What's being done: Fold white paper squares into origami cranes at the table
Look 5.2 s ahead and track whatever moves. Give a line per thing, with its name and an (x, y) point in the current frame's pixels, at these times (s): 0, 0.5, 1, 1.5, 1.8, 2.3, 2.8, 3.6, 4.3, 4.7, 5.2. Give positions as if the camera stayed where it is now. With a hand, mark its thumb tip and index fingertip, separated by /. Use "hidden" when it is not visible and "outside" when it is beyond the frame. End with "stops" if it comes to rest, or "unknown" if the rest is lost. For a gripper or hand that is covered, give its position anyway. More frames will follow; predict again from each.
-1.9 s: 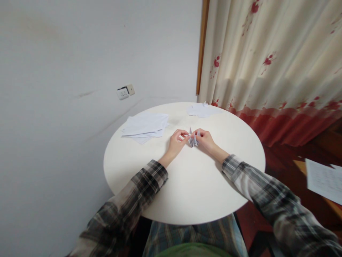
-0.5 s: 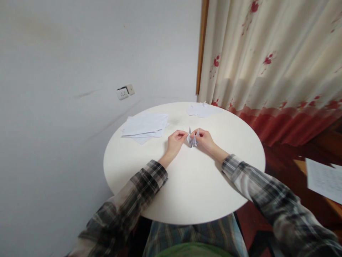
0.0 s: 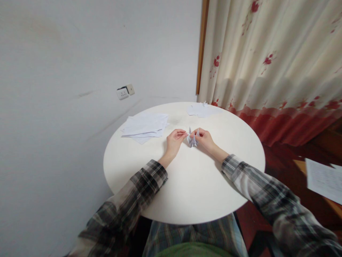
white paper origami crane: (192, 139) (192, 139) (193, 139) (193, 139) (192, 139) (192, 139) (192, 140) (192, 139) (188, 136) (187, 135) (187, 133)

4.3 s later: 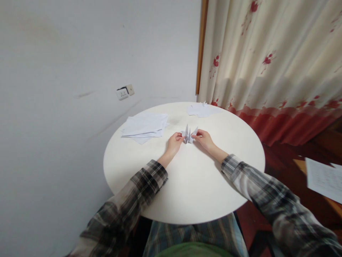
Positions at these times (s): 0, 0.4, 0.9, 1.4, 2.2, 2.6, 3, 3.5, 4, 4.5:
left hand: (185, 137)/(184, 137) (184, 135)/(182, 136) (183, 133)/(182, 133) (192, 139)/(186, 134) (187, 139)/(182, 135) (188, 139)/(182, 134) (188, 140)/(182, 132) (189, 146)/(189, 138) (188, 145)/(188, 141) (189, 143)/(187, 139)
right hand: (192, 136)/(192, 136) (193, 135)/(193, 135) (193, 132)/(194, 132) (194, 133)/(194, 132) (192, 134)/(193, 132) (192, 135)/(193, 132) (190, 136)/(192, 135) (204, 123)/(196, 132) (201, 125)/(193, 133) (193, 134)/(192, 131)

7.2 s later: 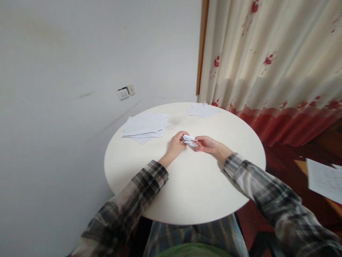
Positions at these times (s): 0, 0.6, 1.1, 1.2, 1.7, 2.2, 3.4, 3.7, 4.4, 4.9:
white paper origami crane: (189, 141) (188, 140) (190, 142) (191, 142) (191, 143) (185, 135) (180, 135) stops
left hand: (184, 143)/(188, 138) (184, 143)/(188, 137) (186, 144)/(193, 134) (187, 144)/(195, 135) (185, 142)/(193, 136) (183, 138)/(186, 134) (180, 138)/(182, 134) stops
right hand: (193, 141)/(197, 142) (193, 140)/(195, 140) (194, 142)/(199, 141) (194, 141)/(200, 140) (197, 142)/(201, 140) (194, 132)/(195, 139) (193, 141)/(185, 128) (194, 143)/(185, 128) (195, 138)/(185, 131) (194, 137)/(185, 133)

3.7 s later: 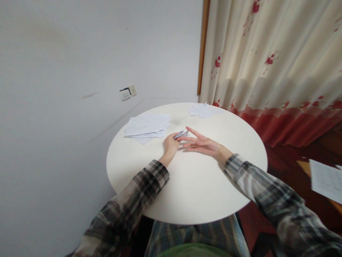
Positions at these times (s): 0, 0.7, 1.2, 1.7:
right hand: (196, 143)/(186, 128) (196, 138)/(187, 131) (195, 137)/(187, 133) (192, 137)/(192, 138)

